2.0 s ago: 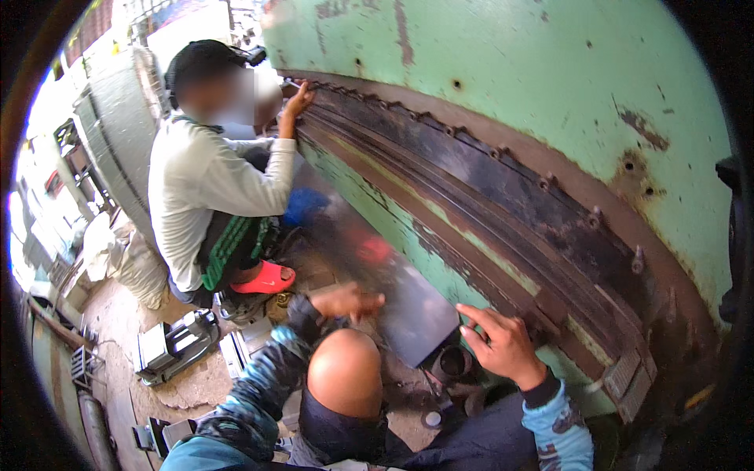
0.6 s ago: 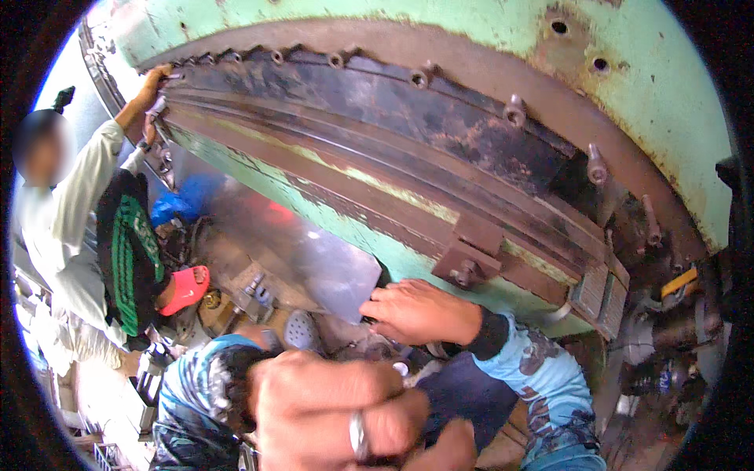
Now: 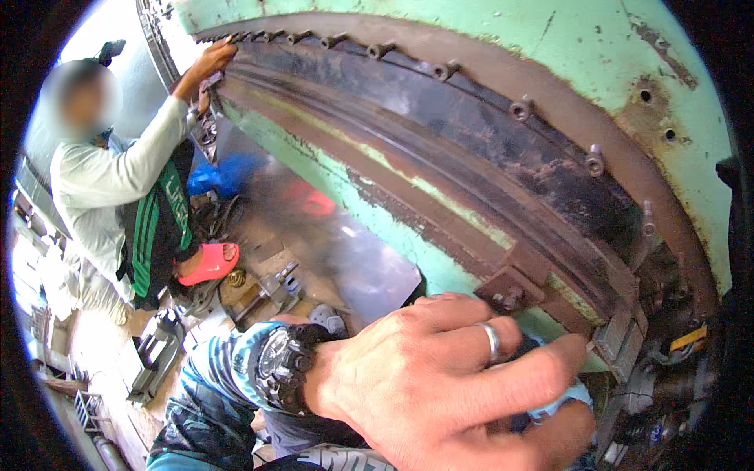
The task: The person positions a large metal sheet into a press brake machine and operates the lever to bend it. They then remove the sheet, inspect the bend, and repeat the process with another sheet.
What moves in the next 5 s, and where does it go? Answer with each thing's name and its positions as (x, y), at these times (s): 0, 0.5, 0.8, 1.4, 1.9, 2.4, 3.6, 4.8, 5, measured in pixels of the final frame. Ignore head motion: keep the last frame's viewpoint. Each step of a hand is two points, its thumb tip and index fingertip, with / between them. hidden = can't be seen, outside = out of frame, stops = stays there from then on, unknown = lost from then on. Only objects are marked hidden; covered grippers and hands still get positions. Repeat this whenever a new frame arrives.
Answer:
small stepped steel block: hidden hidden hidden hidden hidden (439, 357) (360, 294) (369, 310) (377, 311)
large gray steel cylinder: (469, 362) (469, 362) (469, 362) (469, 362) (469, 362) hidden (480, 361) (543, 436) (538, 415)
left hand: (505, 398)/(515, 388) (485, 427)/(507, 394) (288, 227)/(299, 209) (278, 383)/(282, 380) (197, 303)/(203, 293) (398, 364)/(427, 323) (362, 308)/(352, 283) (374, 322)/(370, 301) (377, 325)/(378, 304)
right hand: (419, 326)/(415, 313) (414, 339)/(417, 326) (430, 332)/(422, 320) (417, 356)/(420, 351) (415, 355)/(417, 352) (453, 359)/(462, 346) (470, 357)/(477, 367) (531, 466)/(531, 460) (526, 436)/(523, 434)

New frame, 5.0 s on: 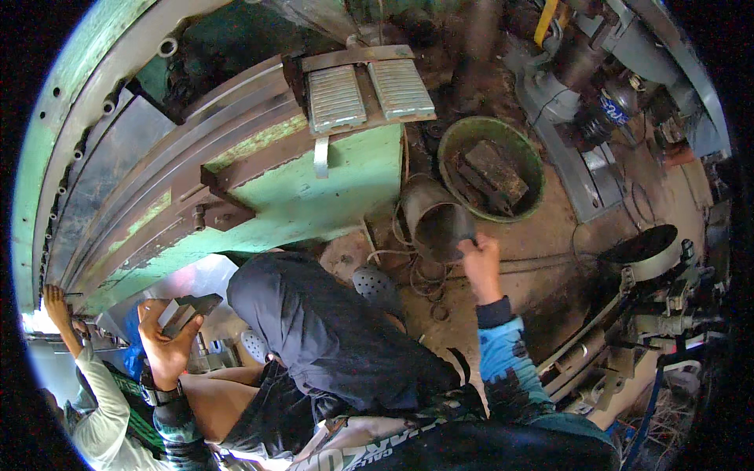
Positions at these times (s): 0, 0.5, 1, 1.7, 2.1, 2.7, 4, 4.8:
small stepped steel block: (183, 313) (188, 312) (192, 314) (193, 312) (197, 314) (201, 307) (206, 306) (204, 313)
large gray steel cylinder: (437, 219) (429, 196) (426, 155) (421, 106) (416, 97) (432, 86) (425, 111) (402, 103)
left hand: (194, 319)/(178, 309) (203, 319)/(184, 309) (206, 320)/(185, 311) (208, 321)/(185, 305) (213, 321)/(194, 307) (217, 315)/(200, 302) (220, 317)/(203, 302) (217, 321)/(205, 308)
right hand: (461, 240)/(459, 241) (439, 207)/(442, 206) (409, 158)/(421, 148) (427, 108)/(427, 111) (418, 102)/(419, 100) (436, 79)/(444, 85) (426, 109)/(429, 113) (402, 110)/(404, 112)

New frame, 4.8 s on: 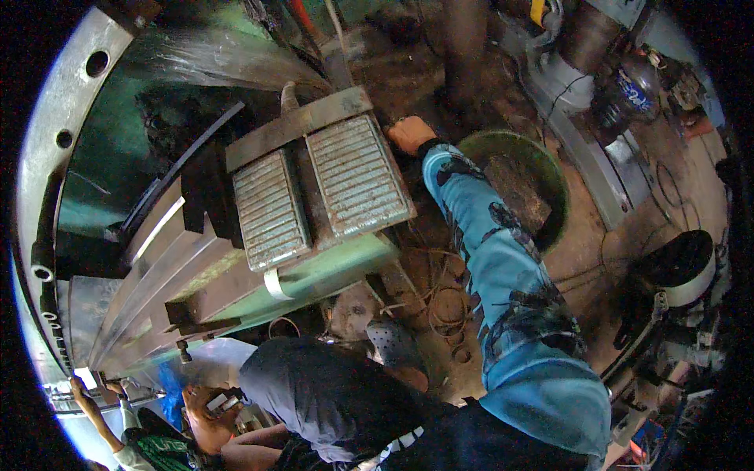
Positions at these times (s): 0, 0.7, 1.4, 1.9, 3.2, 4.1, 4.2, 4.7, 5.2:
small stepped steel block: (223, 402) (223, 405) (223, 413) (200, 420) (207, 402) (220, 406) (221, 408) (207, 431) (204, 437)
short rusty pipe with pale rim: (283, 329) (283, 329) (283, 329) (283, 329) (446, 292) (424, 222) hidden hidden hidden
left hand: (237, 407)/(223, 396) (237, 412)/(220, 402) (236, 417)/(215, 408) (215, 424)/(196, 418) (216, 407)/(192, 395) (231, 414)/(205, 403) (230, 416)/(205, 405) (223, 436)/(205, 428) (220, 447)/(202, 434)
right hand: (395, 138)/(399, 139) (405, 139)/(406, 134) (463, 165)/(462, 153) (339, 327)/(348, 320) (458, 290)/(462, 299) (421, 199)/(427, 209) (419, 198)/(424, 209) (470, 258)/(480, 245) (236, 434)/(198, 413)

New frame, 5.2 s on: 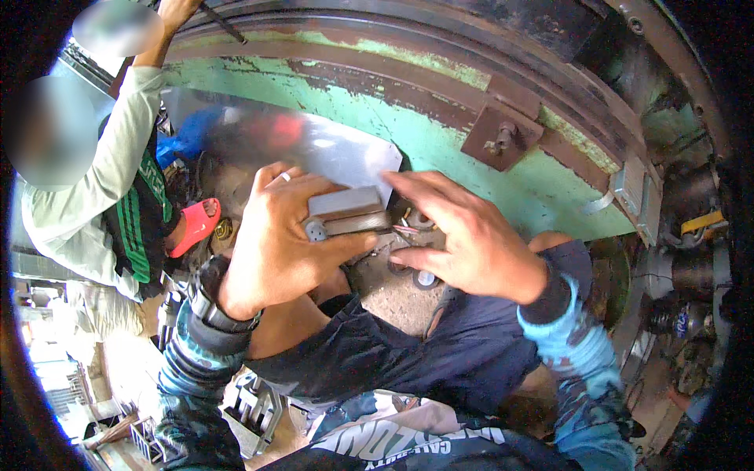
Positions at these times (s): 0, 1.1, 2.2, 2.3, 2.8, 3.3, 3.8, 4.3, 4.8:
small stepped steel block: (350, 210) (456, 250) (511, 231) (513, 226) (509, 236) (522, 230) (523, 228) (517, 234) (510, 236)
dark rectangular steel plate: hidden (305, 325) hidden hidden (235, 244) (446, 179) (477, 252) (471, 233) (465, 216)
left hand: (365, 242)/(351, 204) (289, 321)/(281, 313) outside (200, 4)/outside (222, 268)/(223, 242) (345, 191)/(377, 166) (443, 246)/(469, 234) (457, 243)/(471, 234) (436, 232)/(442, 216)
right hand: (407, 246)/(401, 182) (461, 263)/(458, 249) (519, 256)/(545, 248) (523, 251)/(548, 243) (530, 260)/(548, 249) (542, 256)/(561, 248) (544, 252)/(567, 246) (545, 252)/(558, 240) (530, 254)/(546, 243)

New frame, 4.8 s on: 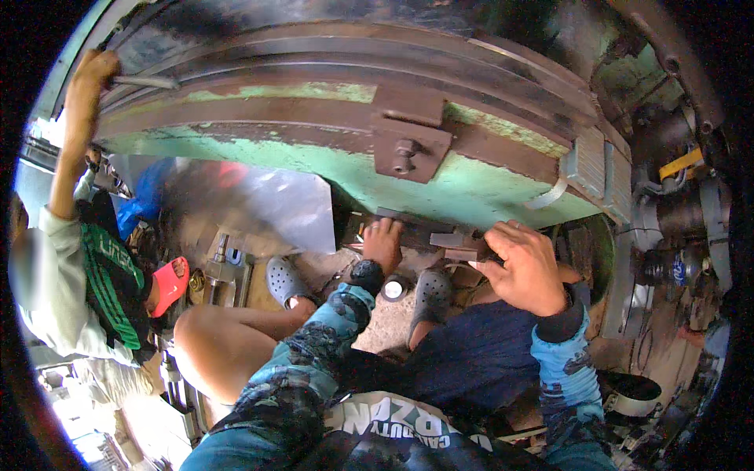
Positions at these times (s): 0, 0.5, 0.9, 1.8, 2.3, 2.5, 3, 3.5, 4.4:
dark rectangular steel plate: (412, 227) (398, 237) stops
large hex key: (144, 81) hidden hidden hidden hidden hidden hidden hidden (181, 226)
left hand: (394, 243)/(396, 225) (392, 262)/(388, 259) (361, 261)/(363, 259) (351, 255)/(352, 252) (345, 259)/(345, 255) (336, 256)/(336, 251) (281, 210)/(283, 205) (258, 219)/(257, 198) (238, 239)/(238, 224)
right hand: (481, 266)/(497, 251) (426, 248)/(427, 246) (416, 239)/(420, 239) (396, 254)/(388, 237) (383, 254)/(384, 250) (366, 241)/(359, 237) (334, 234)/(341, 223) (394, 286)/(386, 260) (402, 300)/(398, 275)

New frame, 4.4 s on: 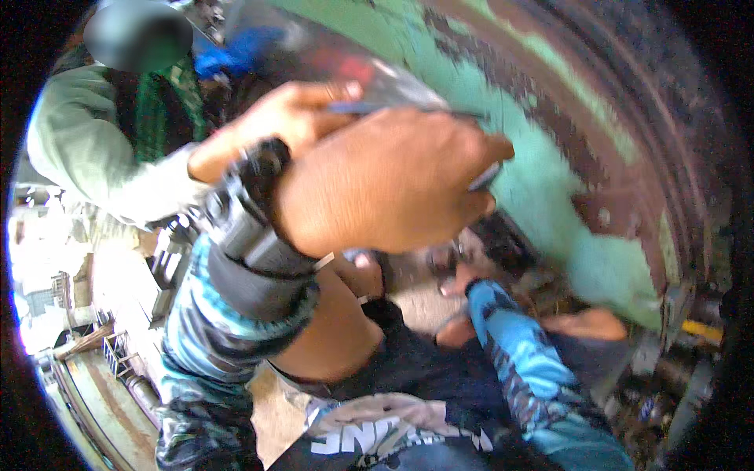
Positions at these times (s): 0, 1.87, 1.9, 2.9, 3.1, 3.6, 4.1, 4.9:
large hex key: (406, 111) outside outside hidden hidden hidden hidden hidden
right hand: (450, 292)/(457, 267) outside outside unknown

